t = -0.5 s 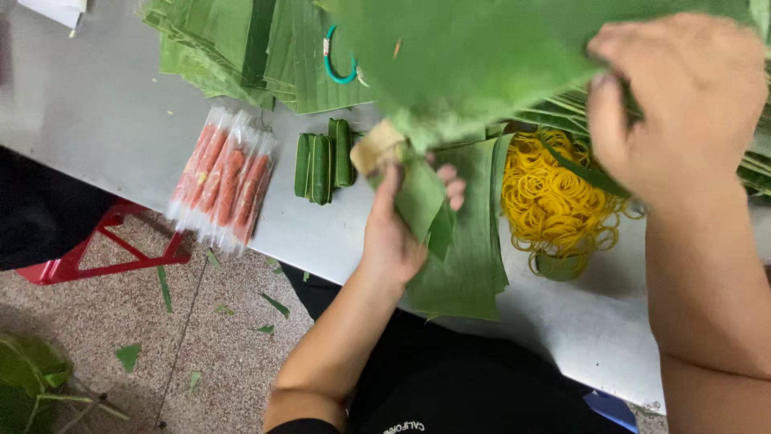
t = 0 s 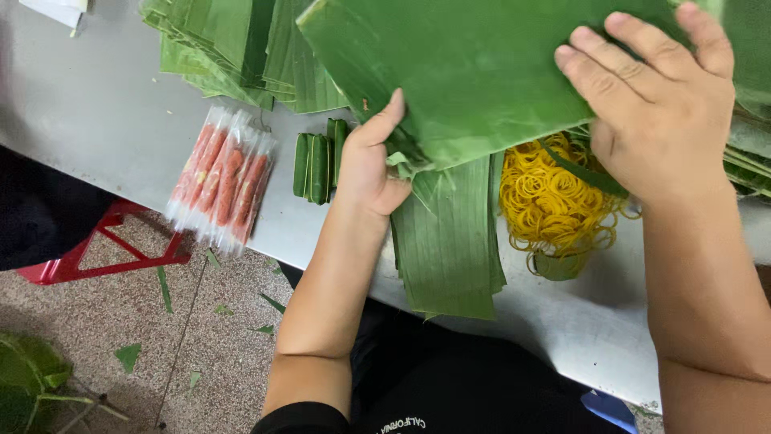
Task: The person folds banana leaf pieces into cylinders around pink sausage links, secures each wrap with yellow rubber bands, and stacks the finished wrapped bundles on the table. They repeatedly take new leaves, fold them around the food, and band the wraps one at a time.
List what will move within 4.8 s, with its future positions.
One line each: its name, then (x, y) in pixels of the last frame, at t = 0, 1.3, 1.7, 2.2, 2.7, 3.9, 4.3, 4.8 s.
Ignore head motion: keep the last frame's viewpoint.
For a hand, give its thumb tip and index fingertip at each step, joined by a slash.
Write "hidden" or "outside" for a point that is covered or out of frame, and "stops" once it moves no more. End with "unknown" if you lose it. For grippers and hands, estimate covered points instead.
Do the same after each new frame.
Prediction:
large glossy banana leaf piece: (482, 72) (504, 81) (417, 181) (421, 231) (448, 274) (440, 231) (452, 235) (450, 240)
pink sausage in plastic sleeve: hidden hidden hidden hidden hidden (312, 236) (442, 259) (446, 259)
small banana leaf scraps: (404, 159) (344, 235) hidden hidden hidden hidden hidden hidden
left hand: (397, 97)/(418, 83) (312, 186)/(326, 174) (437, 237)/(453, 222) (402, 237)/(434, 231) (459, 282)/(465, 282) (316, 231)/(315, 224) (410, 257)/(415, 256) (427, 261)/(416, 261)
right hand: (601, 83)/(567, 55) (486, 167)/(475, 151) (464, 223)/(468, 184) (435, 340)/(419, 295) (455, 274)/(444, 247) (435, 296)/(428, 244) (477, 265)/(472, 275) (466, 267)/(474, 254)

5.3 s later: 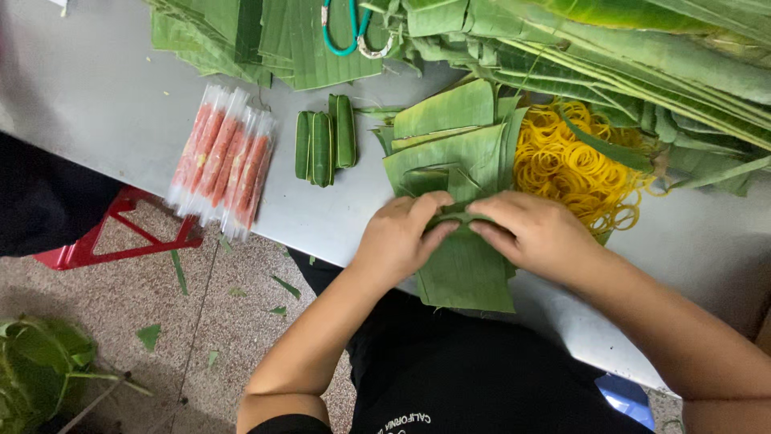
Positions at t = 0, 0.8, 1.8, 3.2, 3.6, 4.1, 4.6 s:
large glossy banana leaf piece: (455, 215) (445, 200) hidden hidden hidden hidden hidden
rectangular banana leaf wrapper: (458, 235) (456, 227) (454, 211) (452, 228) (445, 229) (479, 263) (460, 273)
left hand: (454, 232)/(450, 208) (450, 295)/(457, 271) (448, 248)/(446, 227) (455, 244)/(449, 199) (455, 247)/(447, 213) (458, 305)/(457, 198) (461, 292)/(478, 234)
right hand: (473, 240)/(470, 217) (473, 219)/(467, 199) (465, 255)/(459, 226) (480, 225)/(462, 175) (464, 266)/(459, 223) (478, 308)/(471, 228) (462, 303)/(453, 268)

